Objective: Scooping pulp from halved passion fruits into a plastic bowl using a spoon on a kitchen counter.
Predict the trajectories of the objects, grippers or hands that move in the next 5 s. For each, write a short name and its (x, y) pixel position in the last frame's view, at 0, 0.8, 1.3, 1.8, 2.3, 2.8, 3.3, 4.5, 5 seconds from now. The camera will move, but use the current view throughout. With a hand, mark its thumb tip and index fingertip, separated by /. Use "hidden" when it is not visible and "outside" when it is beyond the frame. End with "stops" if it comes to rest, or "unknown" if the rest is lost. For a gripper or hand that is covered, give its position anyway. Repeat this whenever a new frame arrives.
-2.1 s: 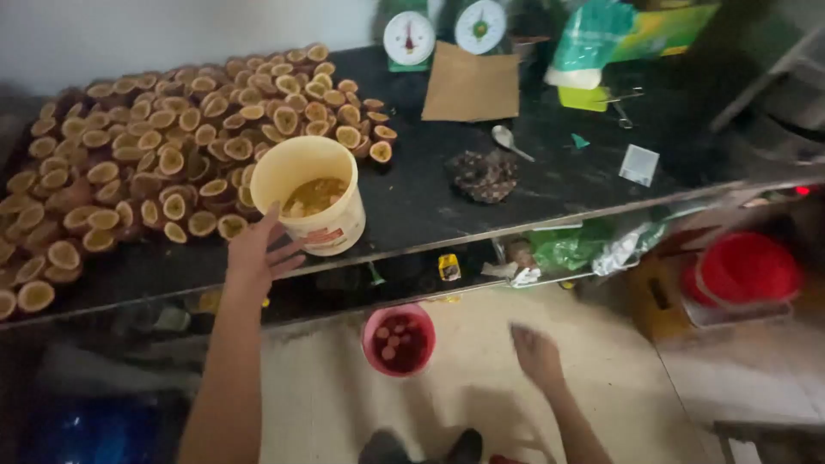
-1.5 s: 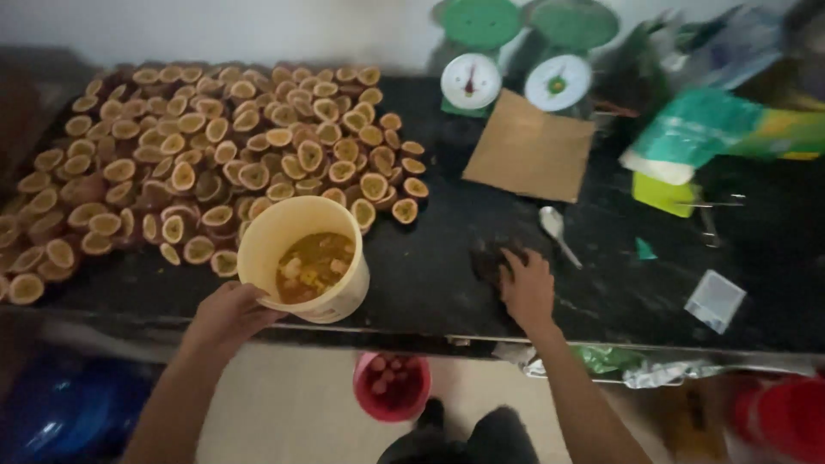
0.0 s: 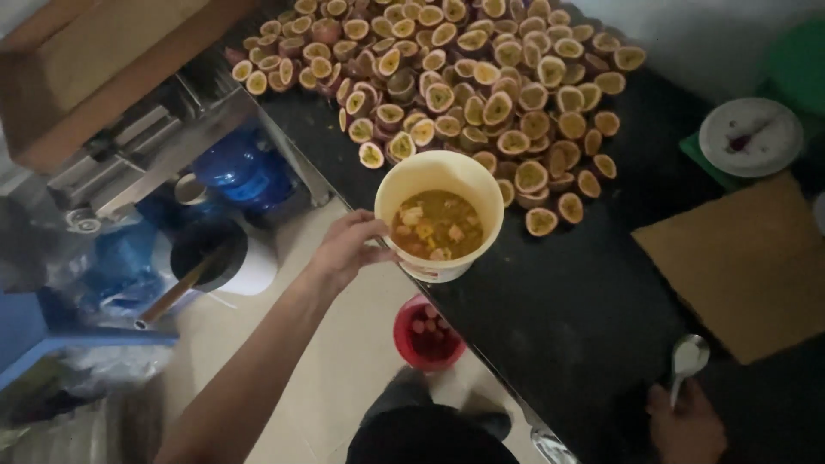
metal spoon: (685, 367) hidden hidden hidden (660, 358) (565, 211) (438, 109) (442, 117) (449, 135)
passion fruit half: (371, 155) (371, 155) (371, 155) (371, 155) (379, 158) (392, 118) (430, 130) (443, 151) (445, 145)
left hand: (393, 227)/(390, 220) (281, 271)/(300, 279) (237, 242)/(249, 250) (328, 160)/(332, 137) (378, 163)/(370, 131) (367, 74)/(410, 85) (422, 81)/(439, 109) (446, 106)/(434, 132) (445, 95)/(453, 132)

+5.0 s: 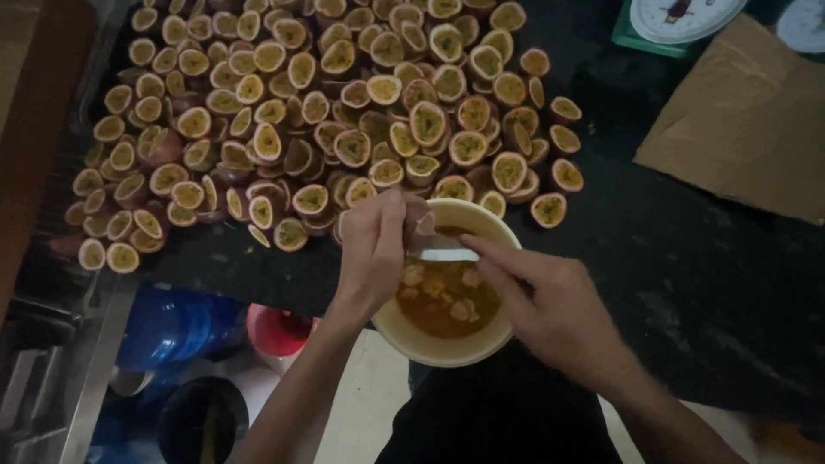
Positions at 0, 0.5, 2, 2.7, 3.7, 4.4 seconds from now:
metal spoon: (451, 253) (467, 255) (467, 269) (466, 268) (441, 224) (439, 227)
passion fruit half: (415, 227) (418, 228) (427, 235) (427, 234) (436, 259) (429, 265)
left hand: (393, 190)/(426, 218) (398, 198)/(433, 210) (424, 237)/(446, 208) (438, 231)/(443, 194) (455, 290)/(450, 245) (432, 303)/(432, 259)
right hand: (484, 274)/(463, 237) (506, 278)/(485, 253) (500, 287)/(482, 256) (499, 282)/(484, 246) (442, 269)/(461, 287) (435, 280)/(435, 289)

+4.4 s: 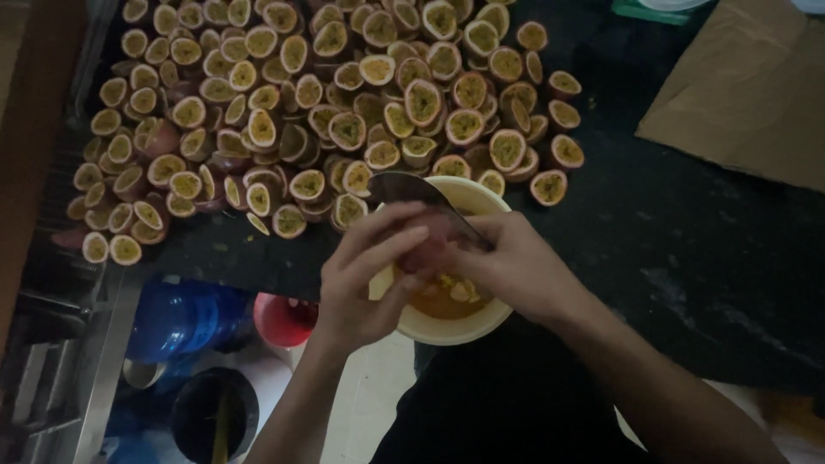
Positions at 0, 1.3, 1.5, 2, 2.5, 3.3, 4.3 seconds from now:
metal spoon: (432, 200) (428, 219) (429, 211) (418, 205) (399, 201) (421, 223) (463, 225)
passion fruit half: (258, 223) (258, 223) (256, 221) (224, 250) (332, 201) (404, 219) (422, 213)
left hand: (425, 276)/(423, 230) (207, 284)/(182, 277) (274, 246)/(232, 213) (218, 260)/(205, 243) (262, 176)/(326, 193) (402, 177)/(382, 216) (415, 170)/(412, 217)
right hand: (428, 253)/(430, 264) (443, 245)/(485, 259) (448, 239)/(466, 242) (443, 215)/(441, 207) (446, 227)/(425, 182) (452, 245)/(425, 204) (498, 252)/(473, 206)

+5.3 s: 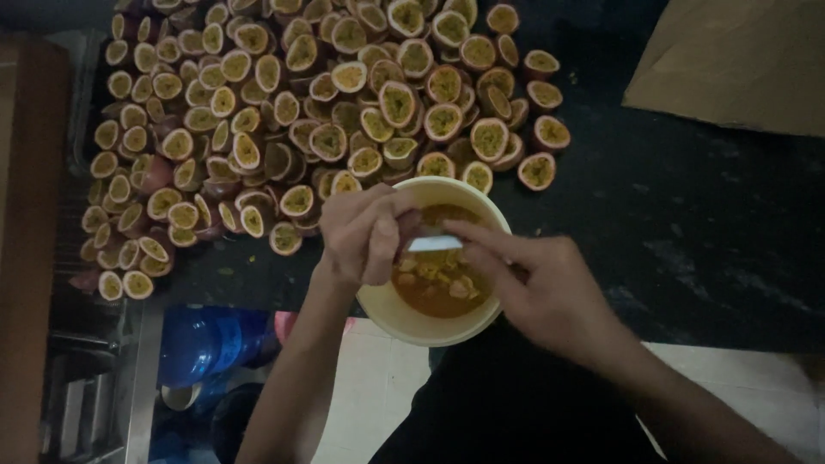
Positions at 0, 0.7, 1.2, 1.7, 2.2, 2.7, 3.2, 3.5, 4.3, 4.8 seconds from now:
metal spoon: (438, 241) (439, 239) (441, 235) (465, 218) (417, 197) (390, 206) (398, 216) (407, 245) (430, 220) (406, 224)
passion fruit half: (407, 229) (398, 232) (410, 230) (392, 220) (413, 241) (387, 260) (326, 265) (174, 320) hidden hidden
passion fruit half: (253, 220) (253, 220) (253, 220) (253, 220) (253, 220) (253, 220) (253, 220) (253, 220) (253, 220) (232, 255)
left hand: (389, 219)/(417, 210) (376, 200)/(418, 206) (396, 188)/(399, 234) (366, 200)/(401, 189) (382, 257)/(411, 216) (367, 286)/(385, 229) (294, 274)/(322, 231) (113, 357)/(155, 309) (244, 235)/(234, 234) (183, 277)/(204, 262)
right hand: (470, 259)/(447, 223) (479, 260)/(456, 214) (480, 260)/(452, 213) (508, 242)/(492, 194) (404, 261)/(413, 244) (384, 272)/(393, 265) (412, 271)/(417, 272) (430, 263)/(421, 240) (440, 237)/(468, 256) (419, 255)/(422, 238)

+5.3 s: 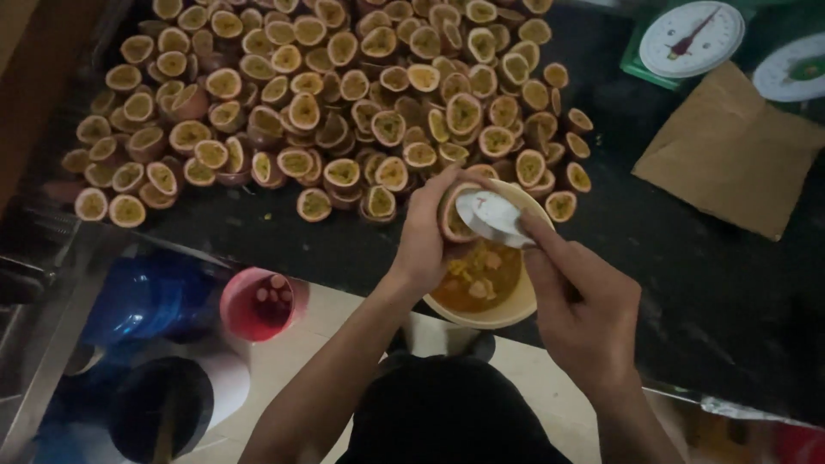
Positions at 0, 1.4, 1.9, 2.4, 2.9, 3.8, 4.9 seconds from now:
metal spoon: (500, 220) (523, 225) (529, 222) (538, 227) (534, 227) (600, 216) (497, 225)
passion fruit half: (462, 211) (479, 201) (487, 209) (502, 212) (499, 201) (498, 196) (414, 186)
left hand: (451, 166)/(491, 195) (496, 165)/(499, 196) (507, 183)/(506, 203) (518, 181)/(549, 198) (512, 174)/(543, 175) (522, 210)/(545, 173) (402, 193)/(406, 156)
right hand: (531, 255)/(528, 213) (551, 251)/(540, 216) (556, 245)/(542, 212) (569, 251)/(557, 218) (559, 255)/(551, 223) (576, 249)/(563, 231) (500, 248)/(504, 251)

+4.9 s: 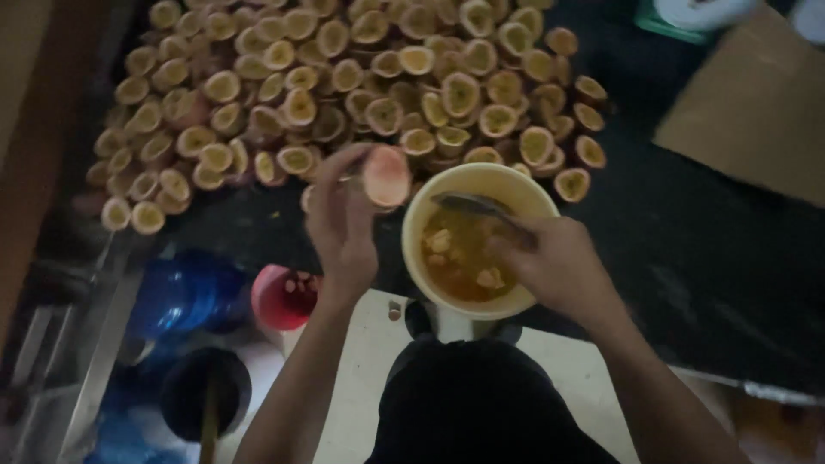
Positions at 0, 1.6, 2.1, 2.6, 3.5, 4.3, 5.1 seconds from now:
metal spoon: (480, 209) hidden hidden hidden (459, 248) (526, 231) (490, 233)
red plastic bucket: (286, 298) (286, 298) (311, 286) (350, 347) (355, 339) stops
passion fruit half: (394, 309) (337, 324) hidden hidden hidden hidden hidden
passion fruit half: hidden hidden hidden hidden (366, 197) (367, 197) (460, 229)
left hand: (364, 188)/(365, 148) (321, 337)/(303, 330) (350, 310)/(343, 304) (395, 344)/(376, 338) (378, 213)/(363, 177) (301, 176)/(405, 174) (445, 169)/(492, 205)

